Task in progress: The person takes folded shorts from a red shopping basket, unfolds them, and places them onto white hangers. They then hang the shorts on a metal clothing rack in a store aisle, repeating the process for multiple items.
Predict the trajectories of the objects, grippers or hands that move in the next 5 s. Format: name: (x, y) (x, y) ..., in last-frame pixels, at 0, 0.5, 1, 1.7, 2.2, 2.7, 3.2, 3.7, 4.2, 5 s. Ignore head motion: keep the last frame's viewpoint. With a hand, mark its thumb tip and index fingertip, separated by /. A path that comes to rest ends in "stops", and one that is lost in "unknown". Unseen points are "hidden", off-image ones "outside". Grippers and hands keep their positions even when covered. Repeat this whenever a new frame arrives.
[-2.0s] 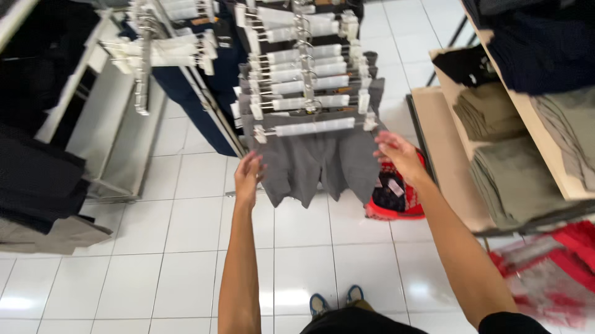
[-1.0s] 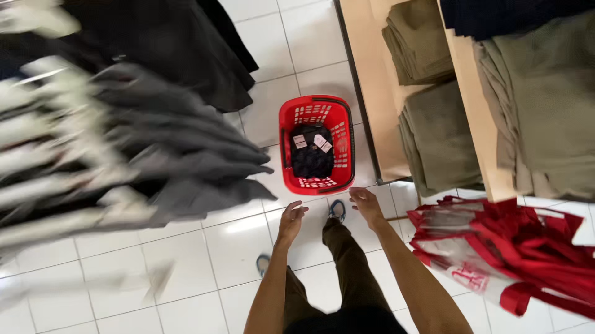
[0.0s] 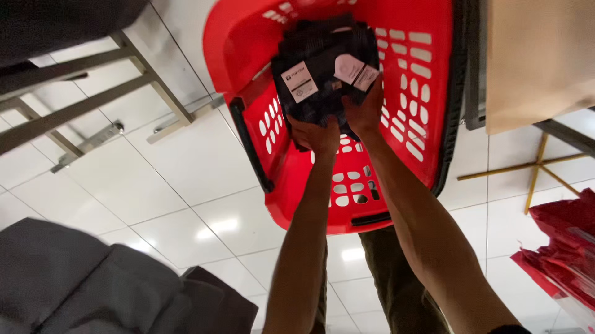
blue patterned shorts: (327, 88) (323, 90) (335, 109) (336, 111) (335, 157) (357, 242) outside outside outside outside
left hand: (334, 113)/(279, 109) (321, 112)/(285, 119) (313, 124)/(292, 117) (330, 134)/(313, 128) (323, 154)/(307, 151) (295, 243)/(291, 214) outside outside outside outside
right hand: (339, 91)/(383, 59) (330, 117)/(351, 95) (357, 120)/(383, 77) (337, 124)/(352, 109) (355, 135)/(361, 116) (392, 237)/(411, 171) outside outside outside outside

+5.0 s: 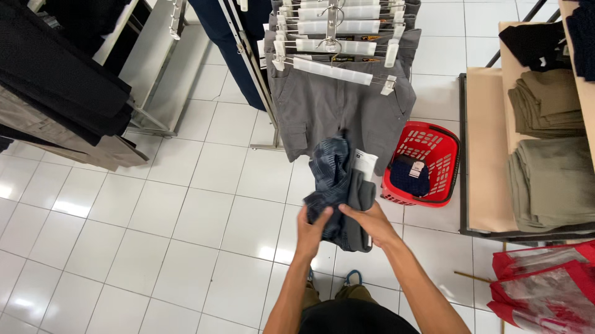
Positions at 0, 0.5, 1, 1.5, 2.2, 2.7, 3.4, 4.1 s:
blue patterned shorts: (339, 197) (310, 197) (316, 209) (309, 211) (286, 235) (255, 210) (276, 221) (301, 175)
left hand: (335, 212)/(326, 201) (217, 209)/(222, 206) (260, 233)/(237, 215) (323, 237)/(303, 189) (253, 214)/(262, 186) (244, 196)/(246, 173) (263, 195)/(260, 182) (298, 178)/(278, 141)
right hand: (337, 210)/(345, 199) (380, 201)/(385, 189) (342, 202)/(349, 185) (315, 176)/(313, 170) (331, 163)/(324, 149) (296, 199)/(299, 207) (300, 201)/(293, 177) (291, 162)/(294, 129)

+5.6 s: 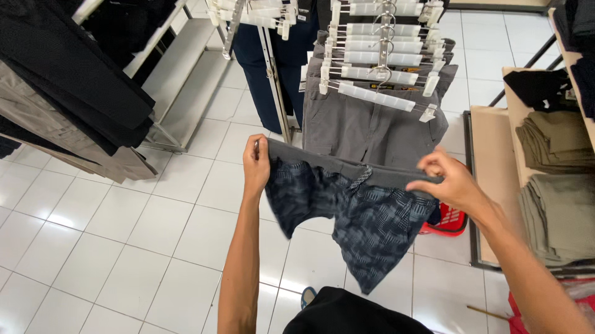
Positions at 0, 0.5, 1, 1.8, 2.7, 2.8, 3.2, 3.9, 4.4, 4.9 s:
blue patterned shorts: (351, 204) (341, 203) (362, 212) (332, 186) (332, 202) (328, 204) (322, 211) (343, 187) (327, 182) (296, 198)
white clip hanger: (377, 96) (377, 96) (377, 96) (376, 97) (356, 118) (364, 135) (372, 193) (378, 150) (363, 147) (313, 170)
left hand: (262, 141)/(269, 144) (295, 185)/(296, 157) (303, 168)/(310, 164) (366, 162)/(366, 156) (334, 180)/(330, 172) (331, 184)/(328, 176) (335, 199)/(337, 194) (342, 145)/(337, 139) (338, 152)/(336, 136) (271, 153)/(268, 136)
right hand: (407, 192)/(420, 172) (421, 191)/(432, 193) (439, 194)/(443, 186) (340, 100)/(343, 95) (342, 88)/(331, 76) (356, 115)/(348, 99) (359, 191)/(357, 181) (351, 146)/(351, 133) (335, 145)/(336, 130) (322, 182)/(317, 163)

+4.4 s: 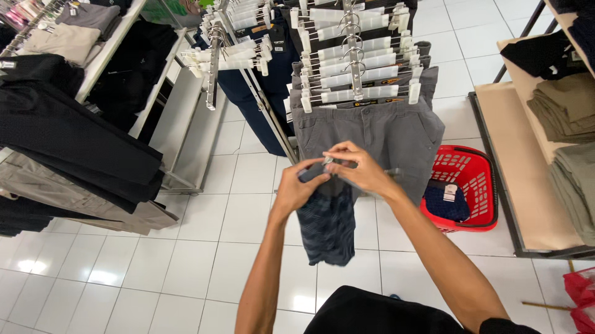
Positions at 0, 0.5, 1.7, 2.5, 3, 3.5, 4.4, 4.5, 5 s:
blue patterned shorts: (327, 213) (302, 232) (344, 206) (368, 228) (366, 239) (357, 238) (330, 234) (344, 228) (333, 237)
white clip hanger: (358, 168) (312, 202) (308, 164) (341, 202) (332, 210) (323, 213) (306, 206) (316, 201) (334, 182)
left hand: (332, 181)/(327, 165) (266, 196)/(260, 179) (267, 182)/(263, 179) (360, 187)/(361, 175) (368, 204)/(364, 189) (346, 209)/(340, 193) (289, 215)/(263, 209) (282, 216)/(258, 209) (290, 193)/(285, 187)
right hand: (328, 174)/(326, 159) (326, 210)/(318, 190) (357, 162)/(364, 169) (371, 217)/(368, 197) (384, 207)/(385, 199) (369, 211)/(369, 203) (347, 191)/(354, 184) (361, 180)/(371, 175) (378, 194)/(382, 175)

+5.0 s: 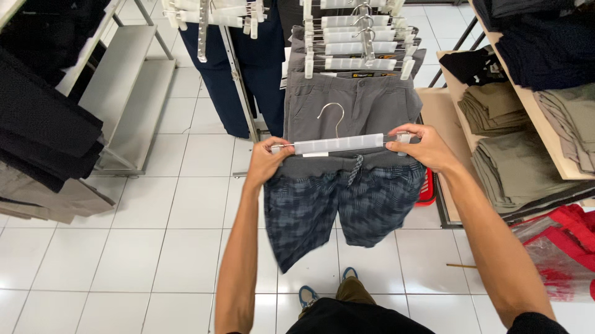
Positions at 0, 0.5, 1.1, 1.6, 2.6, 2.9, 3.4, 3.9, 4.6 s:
blue patterned shorts: (342, 193) (352, 184) (366, 144) (366, 134) (354, 138) (357, 137) (344, 148) (353, 155) (364, 146)
white clip hanger: (339, 144) (351, 139) (369, 96) (365, 93) (363, 88) stops
left hand: (301, 151)/(293, 145) (307, 156)/(297, 144) (317, 105)/(310, 95) (326, 96)/(316, 85) (300, 156)/(283, 147) (298, 153)/(300, 157) (290, 180)/(289, 189) (303, 187)/(307, 193) (340, 190)/(299, 161)
right hand: (387, 151)/(390, 135) (405, 150)/(408, 135) (416, 100)/(421, 84) (406, 94)/(408, 84) (352, 144)/(348, 141) (342, 134)/(339, 142) (342, 176)/(344, 175) (363, 184)/(364, 193) (371, 185)/(390, 161)

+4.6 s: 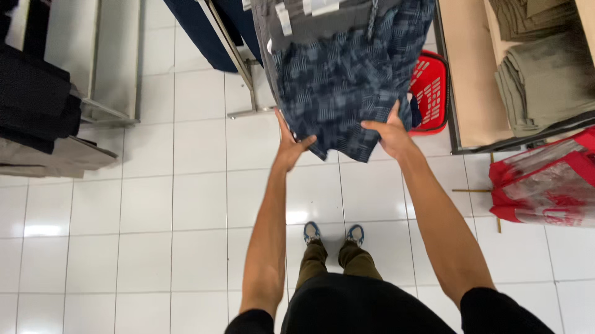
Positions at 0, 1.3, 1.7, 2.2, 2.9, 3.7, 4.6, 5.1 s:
blue patterned shorts: (349, 79) (327, 77) (329, 81) (326, 72) (336, 64) (344, 80) (361, 74) (359, 93)
left hand: (321, 136)/(274, 105) (271, 113)/(285, 121) (274, 119)/(283, 131) (279, 145)/(259, 129) (357, 89)/(334, 87) (336, 90)/(337, 108) (353, 104)/(321, 95) (356, 146)/(354, 157)
right hand: (358, 127)/(382, 95) (373, 98)/(369, 128) (365, 113)/(361, 137) (363, 145)/(358, 138) (391, 85)/(403, 68) (415, 82)/(407, 84) (407, 104)/(416, 89) (416, 136)/(412, 144)

